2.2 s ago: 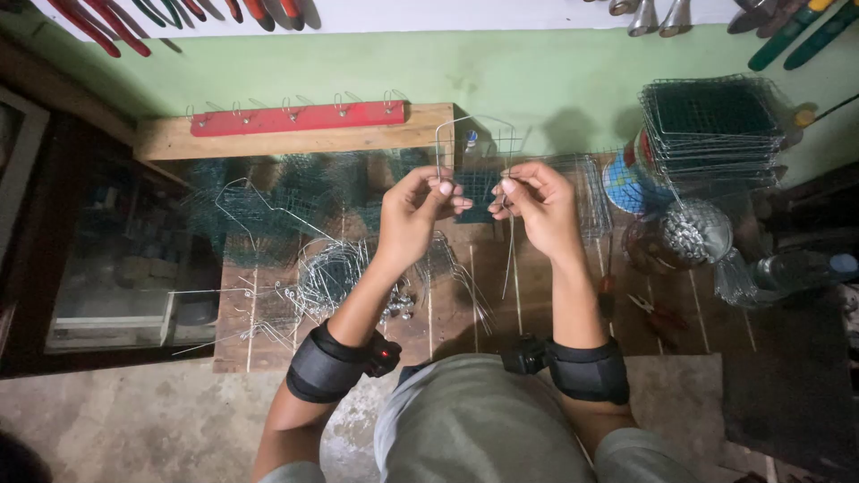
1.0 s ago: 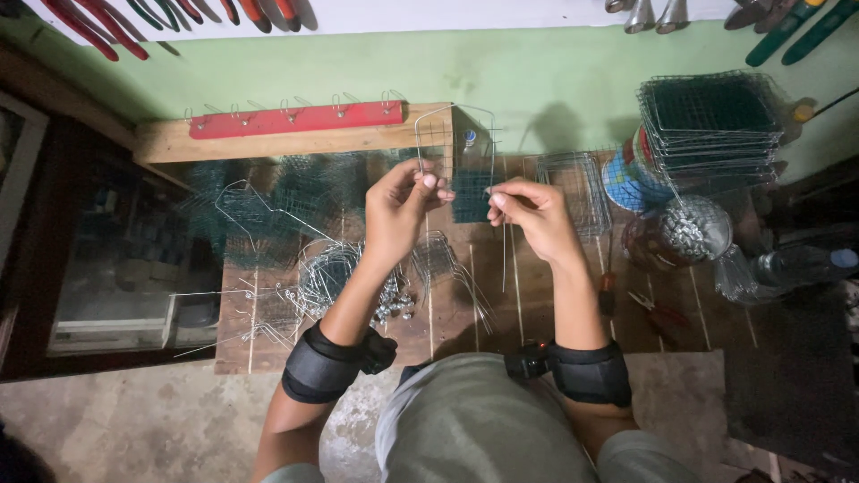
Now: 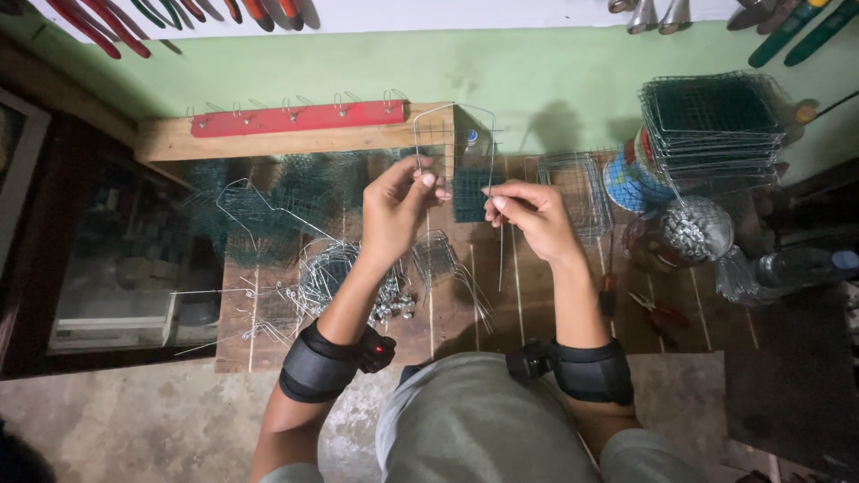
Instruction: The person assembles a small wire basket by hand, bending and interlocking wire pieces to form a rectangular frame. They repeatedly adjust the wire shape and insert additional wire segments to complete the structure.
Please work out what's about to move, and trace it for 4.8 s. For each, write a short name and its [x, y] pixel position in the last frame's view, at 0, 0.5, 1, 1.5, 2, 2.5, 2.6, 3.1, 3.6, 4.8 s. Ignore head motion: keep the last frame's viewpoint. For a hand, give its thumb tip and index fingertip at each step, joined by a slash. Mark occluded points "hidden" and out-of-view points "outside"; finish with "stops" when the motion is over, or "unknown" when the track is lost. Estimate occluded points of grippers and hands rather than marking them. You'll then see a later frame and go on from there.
bent wire frame with green mesh: [454, 158] [452, 159] [457, 161] [456, 163] [446, 155] [439, 149] [437, 146] [440, 146] [442, 152] [456, 153]
right hand: [498, 201]/[487, 194] [497, 198]/[488, 194] [501, 200]/[493, 201] [498, 198]/[493, 197] [488, 190]/[486, 186] [480, 191]/[482, 177] [483, 190]/[481, 175] [486, 188]/[476, 182] [483, 202]/[474, 204] [491, 196]/[485, 204]

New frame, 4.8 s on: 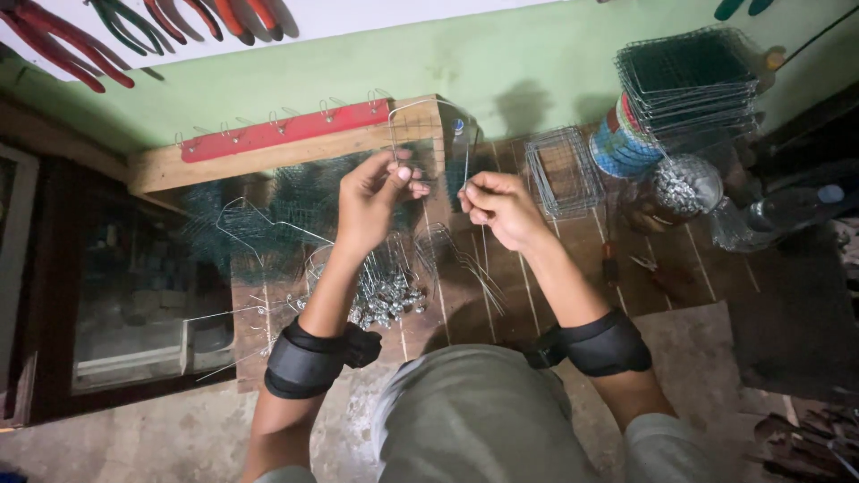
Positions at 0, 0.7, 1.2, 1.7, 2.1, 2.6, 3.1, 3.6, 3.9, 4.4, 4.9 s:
bent wire frame with green mesh: [431, 150] [457, 167] [449, 174] [454, 177] [452, 176] [455, 180] [454, 180] [455, 179] [454, 179] [456, 179] [450, 176]
left hand: [406, 172]/[410, 154] [429, 184]/[434, 172] [425, 189]/[426, 173] [427, 189]/[428, 174] [426, 191]/[427, 172] [424, 196]/[433, 182] [418, 190]/[431, 180] [419, 191]/[421, 176] [419, 190]/[421, 175] [420, 189]/[426, 173] [415, 187]/[418, 173]
right hand: [471, 188]/[466, 197] [490, 173]/[483, 165] [486, 180]/[481, 165] [487, 182]/[486, 174] [490, 176]/[491, 167] [494, 175]/[487, 174] [495, 176]/[490, 173] [495, 176]/[488, 173] [495, 177]/[486, 175] [493, 176]/[488, 174] [509, 175]/[492, 170]

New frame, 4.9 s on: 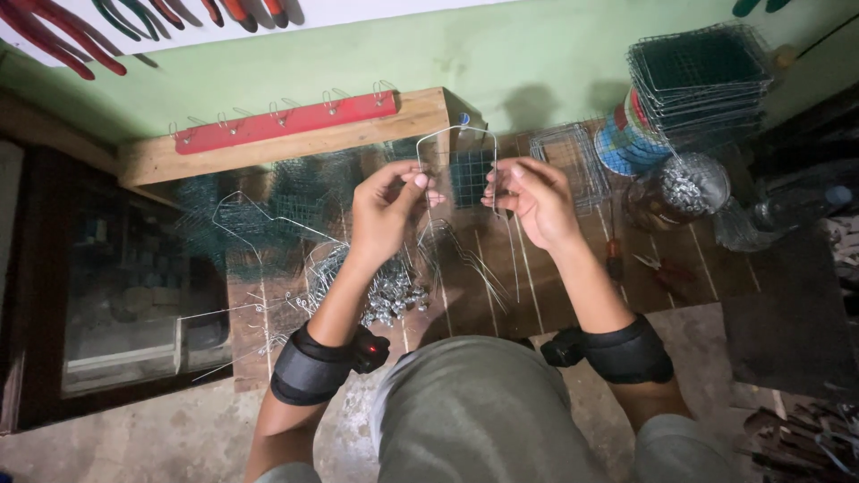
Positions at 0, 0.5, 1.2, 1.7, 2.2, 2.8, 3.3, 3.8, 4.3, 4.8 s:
bent wire frame with green mesh: [458, 170] [461, 172] [484, 193] [456, 172] [464, 178] [467, 178] [492, 174] [494, 171] [485, 162] [499, 163]
left hand: [422, 181]/[426, 167] [427, 182]/[430, 168] [445, 196]/[452, 187] [421, 181]/[423, 170] [433, 185]/[435, 174] [438, 187]/[440, 176] [458, 181]/[462, 168] [467, 176]/[464, 166] [454, 173]/[457, 160] [471, 185]/[464, 165]
right hand: [518, 169]/[500, 164] [505, 184]/[498, 184] [515, 220]/[519, 221] [503, 182]/[493, 176] [504, 188]/[498, 184] [501, 188]/[498, 187] [524, 190]/[524, 191] [518, 176]/[511, 178] [520, 170]/[508, 174] [527, 173]/[517, 174]

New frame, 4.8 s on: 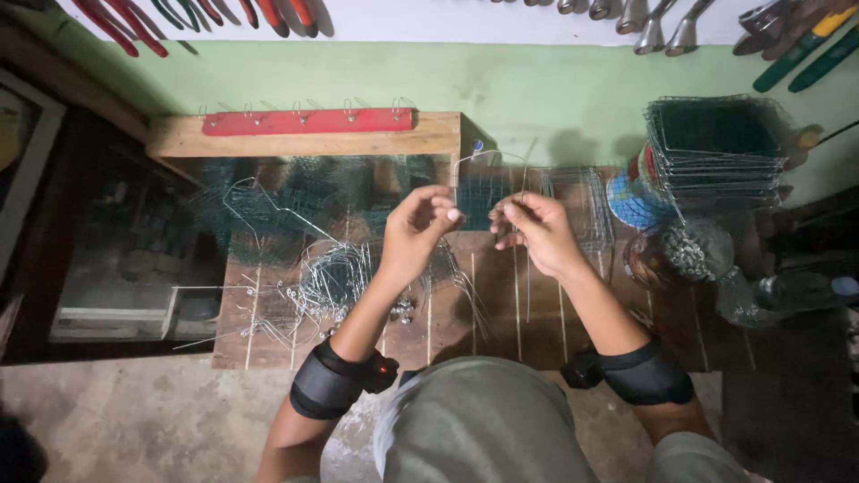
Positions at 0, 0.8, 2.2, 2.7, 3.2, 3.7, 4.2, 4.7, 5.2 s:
bent wire frame with green mesh: [483, 196] [484, 220] [490, 208] [497, 205] [493, 207] [483, 196] [483, 199] [497, 207] [490, 201]
left hand: [452, 213]/[448, 193] [468, 248]/[473, 222] [462, 226]/[461, 190] [457, 213]/[455, 198] [455, 211]/[451, 193] [446, 205]/[443, 188] [459, 220]/[459, 206] [470, 227]/[472, 212] [462, 219]/[460, 205]
right hand: [510, 209]/[501, 208] [503, 226]/[500, 234] [510, 218]/[503, 224] [518, 220]/[511, 223] [523, 219]/[507, 220] [523, 226]/[513, 218] [532, 225]/[516, 223] [536, 234]/[532, 242] [522, 226]/[513, 218]

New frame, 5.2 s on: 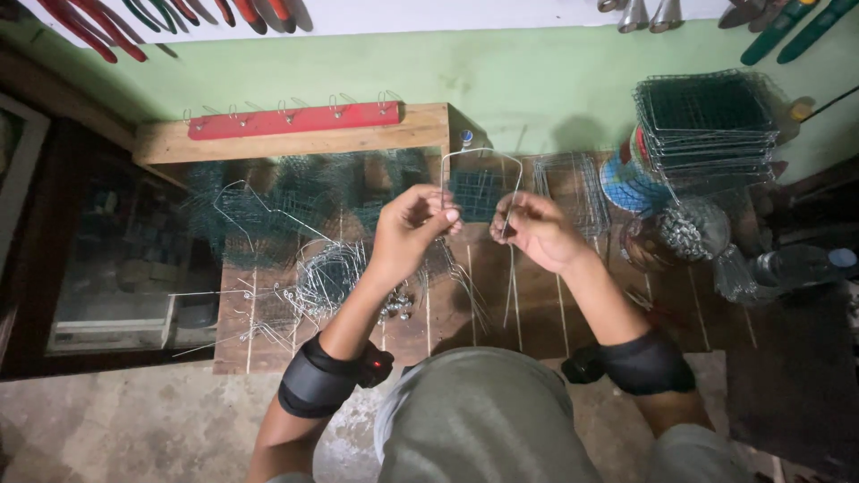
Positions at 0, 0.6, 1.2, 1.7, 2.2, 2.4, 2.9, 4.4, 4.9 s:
bent wire frame with green mesh: [479, 195] [481, 193] [466, 187] [476, 191] [452, 181] [453, 181] [481, 180] [482, 189] [447, 207]
left hand: [452, 214]/[450, 200] [457, 216]/[454, 203] [445, 207]/[442, 196] [455, 212]/[449, 198] [435, 205]/[430, 194] [435, 206]/[432, 194] [441, 213]/[447, 200] [451, 211]/[438, 182] [415, 239]/[441, 186]
right hand: [513, 219]/[503, 211] [510, 215]/[509, 213] [508, 210]/[502, 204] [500, 208]/[492, 208] [504, 202]/[494, 186] [506, 205]/[491, 196] [518, 204]/[508, 202] [515, 216]/[511, 208] [484, 229]/[479, 226]

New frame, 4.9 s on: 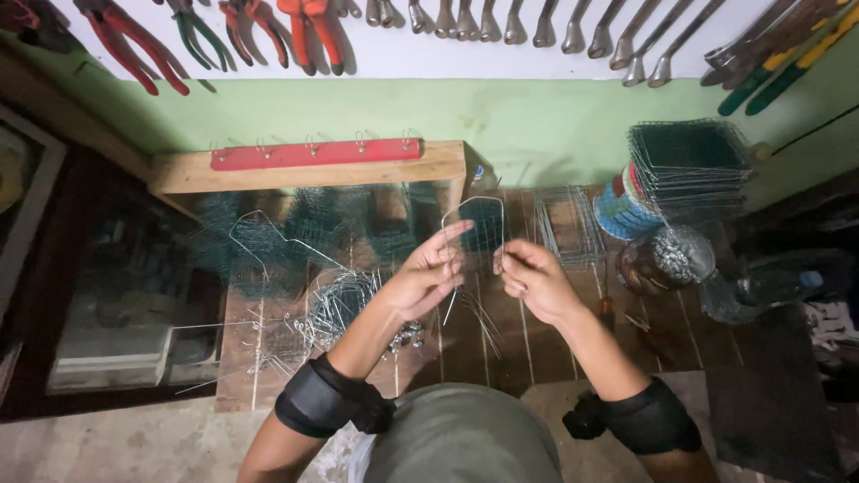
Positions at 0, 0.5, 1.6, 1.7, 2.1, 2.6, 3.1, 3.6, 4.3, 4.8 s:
bent wire frame with green mesh: [474, 241] [475, 229] [463, 243] [462, 242] [446, 248] [451, 242] [441, 247] [434, 243] [436, 257] [447, 246]
left hand: [450, 271]/[471, 223] [436, 247]/[437, 241] [421, 274]/[430, 265] [420, 273]/[429, 266] [413, 282]/[417, 267] [414, 269]/[421, 268] [413, 281]/[415, 280] [402, 282]/[408, 280] [415, 267]/[415, 264] [413, 271]/[415, 268]
right hand: [505, 262]/[501, 259] [505, 251]/[501, 243] [491, 267]/[488, 258] [491, 265]/[487, 258] [475, 269]/[471, 266] [483, 264]/[479, 257] [472, 272]/[468, 265] [467, 270]/[462, 263] [469, 278]/[470, 269] [477, 275]/[473, 265]

